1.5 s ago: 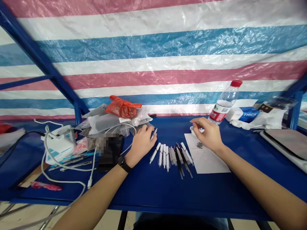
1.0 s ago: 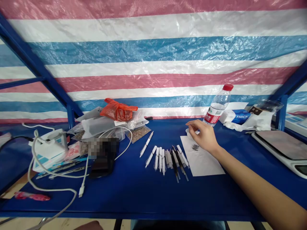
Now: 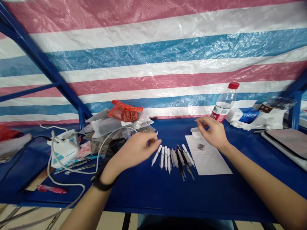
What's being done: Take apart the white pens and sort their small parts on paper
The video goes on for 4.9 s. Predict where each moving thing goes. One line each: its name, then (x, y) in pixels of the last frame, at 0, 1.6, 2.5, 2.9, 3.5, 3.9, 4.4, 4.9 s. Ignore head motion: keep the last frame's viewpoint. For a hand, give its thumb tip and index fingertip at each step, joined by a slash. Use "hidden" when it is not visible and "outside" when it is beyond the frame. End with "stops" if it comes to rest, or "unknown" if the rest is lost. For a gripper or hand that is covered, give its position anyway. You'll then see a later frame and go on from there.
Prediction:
white pen (barrel): hidden (172, 133) (179, 146) (178, 150) (177, 150) (174, 152) (175, 151) (174, 147)
gray pen grip with metal tip: hidden (178, 126) (185, 139) (185, 143) (185, 143) (193, 133) (191, 135) (203, 136)
left hand: (156, 145)/(153, 148) (172, 138)/(173, 139) (182, 147)/(176, 154) (186, 150)/(181, 155) (183, 148)/(182, 154) (182, 148)/(183, 154) (181, 147)/(183, 154) (178, 144)/(181, 149)
right hand: (199, 123)/(195, 124) (190, 136)/(191, 136) (182, 143)/(180, 139) (182, 145)/(179, 130) (181, 143)/(181, 133) (192, 135)/(193, 126) (189, 135)/(192, 130) (199, 141)/(203, 137)

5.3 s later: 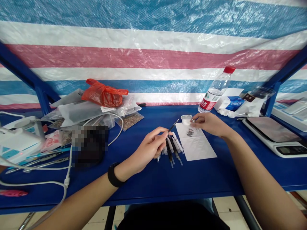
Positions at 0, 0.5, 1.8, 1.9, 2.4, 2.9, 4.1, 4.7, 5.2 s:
white pen (barrel): (166, 135) (162, 133) (137, 145) stops
gray pen grip with metal tip: (193, 120) (197, 114) (157, 127) (154, 127) (154, 124) (139, 122) hidden hidden hidden
white pen with gray grip: (177, 142) (177, 142) (177, 142) (177, 142) (177, 142) (177, 142) (177, 142) (175, 139) (167, 130)
left hand: (170, 131)/(171, 137) (167, 129)/(170, 134) (147, 129)/(145, 135) (146, 128)/(144, 135) (153, 125)/(151, 130) (138, 126)/(137, 129) (141, 125)/(140, 128) (142, 125)/(140, 128) (167, 135)/(163, 142)
right hand: (188, 125)/(192, 124) (189, 115)/(195, 115) (146, 128)/(154, 127) (144, 130)/(152, 129) (147, 129)/(155, 119) (172, 125)/(177, 128) (175, 133)/(183, 135) (171, 142)/(179, 137) (160, 129)/(168, 131)

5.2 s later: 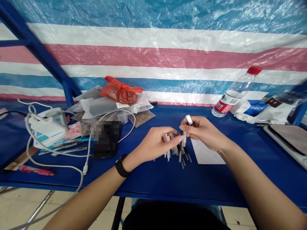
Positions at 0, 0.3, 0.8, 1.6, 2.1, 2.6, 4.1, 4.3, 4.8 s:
white pen with gray grip: (186, 130) (182, 127) (177, 127) (166, 127) (167, 134) (173, 131) (183, 157) stops
left hand: (181, 136)/(176, 142) (184, 137)/(179, 149) (181, 132)/(173, 143) (174, 125)/(173, 130) (138, 100)/(142, 103) (173, 127)/(171, 128) (197, 153)/(187, 155) stops
right hand: (175, 129)/(182, 131) (174, 124)/(176, 128) (177, 127)/(172, 127) (161, 140)/(167, 148) (161, 138)/(154, 142) (165, 132)/(167, 142) (201, 121)/(196, 118) (194, 124)/(193, 120) (191, 128)/(192, 124)

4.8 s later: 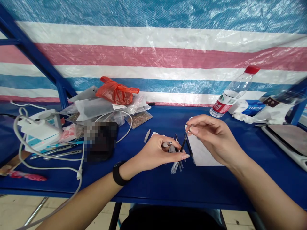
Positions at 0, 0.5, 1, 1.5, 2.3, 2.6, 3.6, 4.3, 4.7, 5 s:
white pen with gray grip: (177, 160) (177, 160) (177, 160) (176, 161) (174, 159) (161, 132) (175, 156) (175, 154) (173, 154) (175, 135)
left hand: (195, 157)/(183, 158) (194, 158)/(181, 158) (194, 159)/(181, 158) (192, 158)/(179, 159) (192, 154)/(174, 152) (173, 131)/(156, 132) (191, 152)/(175, 149) (190, 151)/(173, 148) (189, 149)/(173, 146) (181, 137)/(171, 142)
right hand: (188, 130)/(189, 125) (187, 129)/(189, 125) (188, 130)/(190, 126) (190, 130)/(191, 128) (186, 133)/(179, 130) (184, 131)/(183, 135) (196, 113)/(195, 120) (201, 113)/(200, 118) (193, 118)/(194, 121) (182, 128)/(183, 129)

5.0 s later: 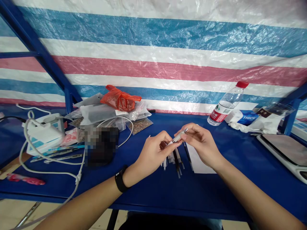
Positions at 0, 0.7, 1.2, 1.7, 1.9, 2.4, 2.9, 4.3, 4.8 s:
white pen (barrel): (150, 149) (150, 149) (150, 149) (150, 149) (150, 149) (150, 149) (150, 149) (159, 142) (161, 145)
white pen with gray grip: (174, 141) (171, 138) (175, 144) (172, 142) (171, 142) (157, 125) (151, 128) stops
black ink refill: (189, 158) (189, 158) (189, 158) (189, 158) (189, 158) (189, 158) (185, 157) (179, 132) (168, 138)
left hand: (180, 143)/(170, 148) (174, 141)/(166, 144) (176, 144)/(172, 145) (175, 142)/(168, 146) (174, 143)/(167, 147) (159, 125)/(154, 131) (149, 136)/(145, 141) (165, 143)/(152, 149) (169, 146)/(153, 153)
right hand: (180, 134)/(181, 135) (178, 132)/(180, 137) (180, 128)/(188, 147) (175, 135)/(182, 147) (174, 136)/(185, 149) (190, 122)/(193, 131) (181, 149)/(186, 152) (191, 126)/(195, 127) (175, 138)/(176, 136)

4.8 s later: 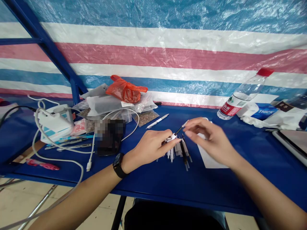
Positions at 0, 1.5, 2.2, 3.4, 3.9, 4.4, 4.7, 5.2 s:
white pen (barrel): (171, 137) (176, 146) (171, 150) (174, 152) (173, 151) (172, 151) (170, 147) (170, 144)
gray pen grip with metal tip: hidden hidden hidden (197, 127) (198, 127) (195, 127) (183, 137) (181, 138)
black ink refill: (180, 130) (187, 139) (182, 144) (181, 142) (180, 141) (179, 142) (174, 143) hidden
left hand: (178, 139)/(162, 145) (182, 148)/(168, 155) (181, 153)/(176, 156) (189, 154)/(164, 155) (187, 154)/(162, 155) (186, 153)/(163, 156) (185, 149)/(162, 154) (180, 143)/(163, 153)
right hand: (186, 130)/(186, 129) (197, 128)/(197, 127) (174, 152)/(174, 145) (204, 118)/(207, 122) (204, 117)/(208, 122) (203, 120)/(207, 123) (187, 133)/(190, 132) (182, 135)/(183, 136)

